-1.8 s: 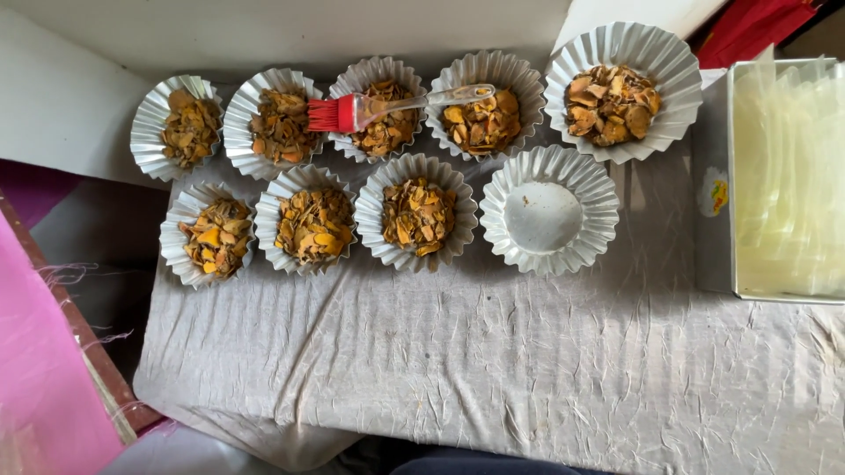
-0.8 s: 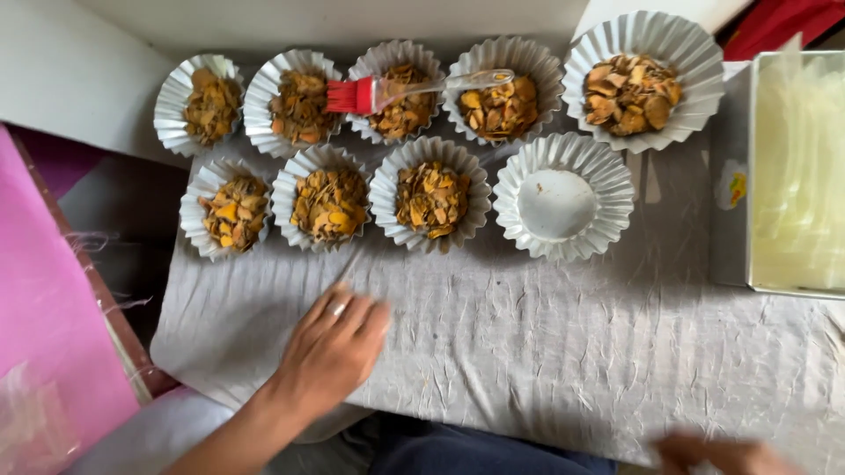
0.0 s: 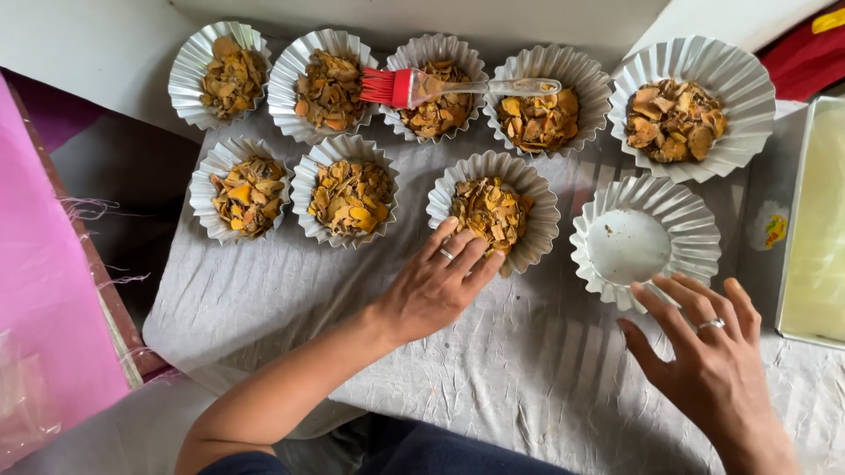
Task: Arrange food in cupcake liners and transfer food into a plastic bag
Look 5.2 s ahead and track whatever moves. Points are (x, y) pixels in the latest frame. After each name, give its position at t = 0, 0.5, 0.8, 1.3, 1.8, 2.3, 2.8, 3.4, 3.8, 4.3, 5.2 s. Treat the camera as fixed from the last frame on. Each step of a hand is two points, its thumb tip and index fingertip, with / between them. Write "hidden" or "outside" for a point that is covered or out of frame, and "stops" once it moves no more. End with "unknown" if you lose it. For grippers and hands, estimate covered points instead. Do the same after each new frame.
red silicone brush with clear handle: (449, 87) (462, 90) (434, 71) (357, 224) (425, 248) (374, 232) (381, 244) (443, 271) (401, 252) stops
left hand: (471, 269)/(500, 251) (413, 103)/(443, 93) (436, 77)/(437, 64) (420, 210)/(422, 196) (480, 237)/(481, 226) (416, 223)/(412, 205) (426, 231)/(426, 220) (494, 247)/(491, 250) (453, 230)/(431, 211) (452, 233)/(433, 219) (449, 229)/(432, 210)
right hand: (623, 321)/(636, 290) (581, 273)/(588, 250) (494, 224)/(497, 198) (526, 219)/(523, 211) (543, 222)/(542, 217) (578, 228)/(590, 212) (503, 226)/(505, 214) (559, 225)/(560, 210) (562, 225)/(565, 201) (514, 230)/(519, 218) (555, 226)/(545, 206)

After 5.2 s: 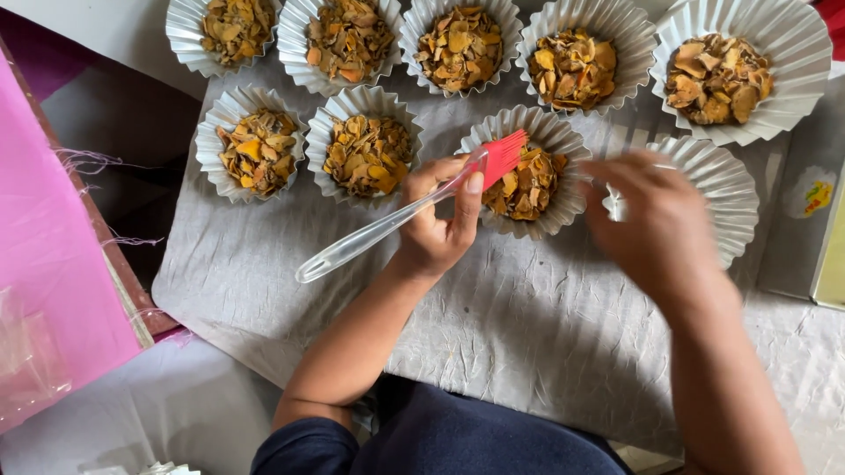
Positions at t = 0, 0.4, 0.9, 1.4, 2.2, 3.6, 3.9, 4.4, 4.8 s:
red silicone brush with clear handle: (416, 207) (415, 211) (456, 252) (430, 219) (461, 223) (470, 222) (436, 221) (421, 208) (451, 214)
left hand: (475, 185)/(457, 164) (475, 188)/(457, 167) (509, 226)/(502, 235) (487, 191)/(469, 174) (517, 207)/(513, 195) (530, 212)/(519, 202) (499, 199)/(490, 192) (476, 180)/(460, 172) (511, 199)/(499, 191)
right hand: (585, 186)/(576, 164) (515, 197)/(513, 186) (566, 186)/(572, 178) (651, 202)/(661, 178) (567, 189)/(576, 170) (578, 183)/(589, 177) (680, 195)/(701, 186) (529, 183)/(533, 175) (548, 183)/(549, 181)

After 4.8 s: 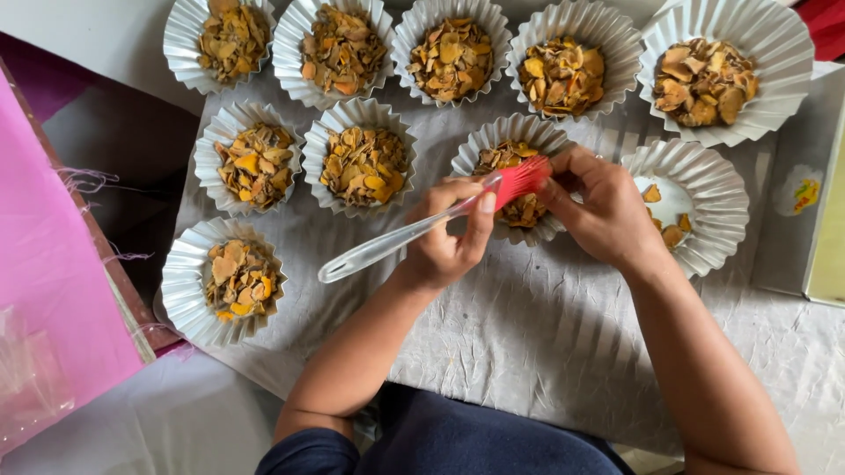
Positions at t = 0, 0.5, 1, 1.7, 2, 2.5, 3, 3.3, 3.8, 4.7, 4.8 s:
red silicone brush with clear handle: (438, 218) (414, 215) (413, 214) (409, 206) (409, 207) (452, 215) (425, 205) (425, 206) (447, 211) (407, 206) (408, 205)
round dried turmeric slice: hidden hidden hidden hidden hidden hidden hidden hidden (556, 162) (672, 184) (672, 184)
left hand: (497, 202)/(485, 194) (476, 192)/(466, 187) (471, 190)/(454, 175) (464, 182)/(448, 164) (464, 180)/(450, 170) (499, 202)/(495, 194) (479, 185)/(463, 168) (481, 181)/(469, 168) (499, 197)/(490, 186) (462, 177)/(448, 171) (461, 174)/(447, 167)
right hand: (534, 185)/(535, 183) (625, 186)/(625, 189) (522, 164)/(540, 170) (652, 191)/(651, 188) (533, 202)/(542, 188) (556, 188)/(556, 181) (538, 183)/(550, 153) (531, 191)/(544, 172) (559, 171)/(557, 156) (521, 170)/(514, 171) (503, 169)/(508, 173)

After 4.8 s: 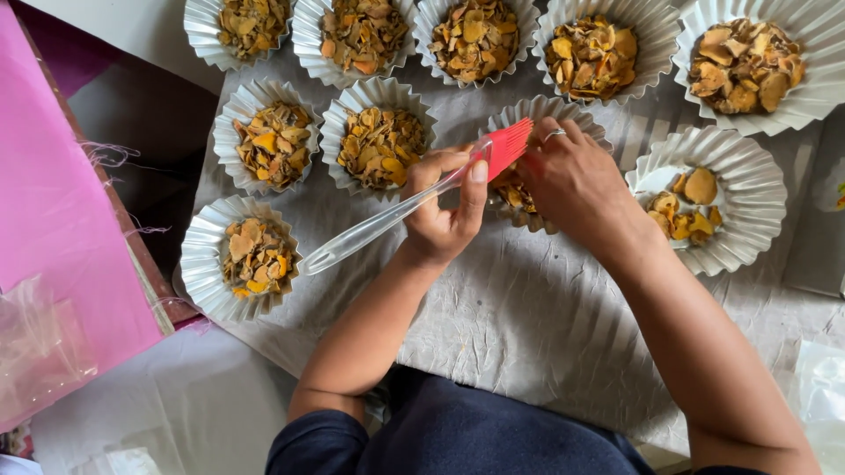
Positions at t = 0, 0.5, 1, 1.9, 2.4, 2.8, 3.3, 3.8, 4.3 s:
red silicone brush with clear handle: (422, 197) (490, 226) (438, 208) (440, 192) (437, 195) (495, 199) (433, 182) (436, 190) (466, 195)
left hand: (479, 166)/(465, 158) (536, 208)/(527, 199) (495, 183)/(479, 168) (501, 168)/(485, 154) (496, 170)/(482, 157) (539, 186)/(530, 167) (493, 159)/(478, 144) (493, 168)/(476, 154) (525, 176)/(521, 166)
right hand: (522, 161)/(527, 165) (589, 199)/(593, 199) (588, 169)/(580, 142) (696, 197)/(707, 198) (553, 154)/(551, 162) (598, 165)/(591, 174) (627, 192)/(635, 163) (546, 170)/(548, 158) (696, 195)/(705, 191)

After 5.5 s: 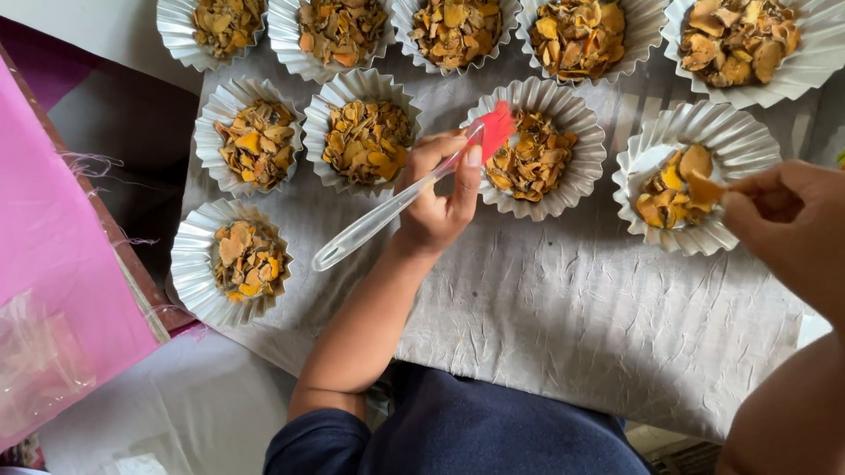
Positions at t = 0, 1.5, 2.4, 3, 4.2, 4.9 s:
red silicone brush with clear handle: (420, 186) (412, 182) (451, 198) (416, 191) (435, 183) (410, 183)
left hand: (473, 159)/(460, 140) (470, 157)/(457, 144) (506, 183)/(500, 174) (474, 163)/(461, 152) (489, 170)/(483, 162) (463, 158)/(447, 146)
right hand: (725, 197)/(727, 192) (636, 185)/(660, 183) (603, 140)/(613, 130) (513, 181)/(523, 162) (609, 155)/(602, 141) (527, 147)/(532, 135)

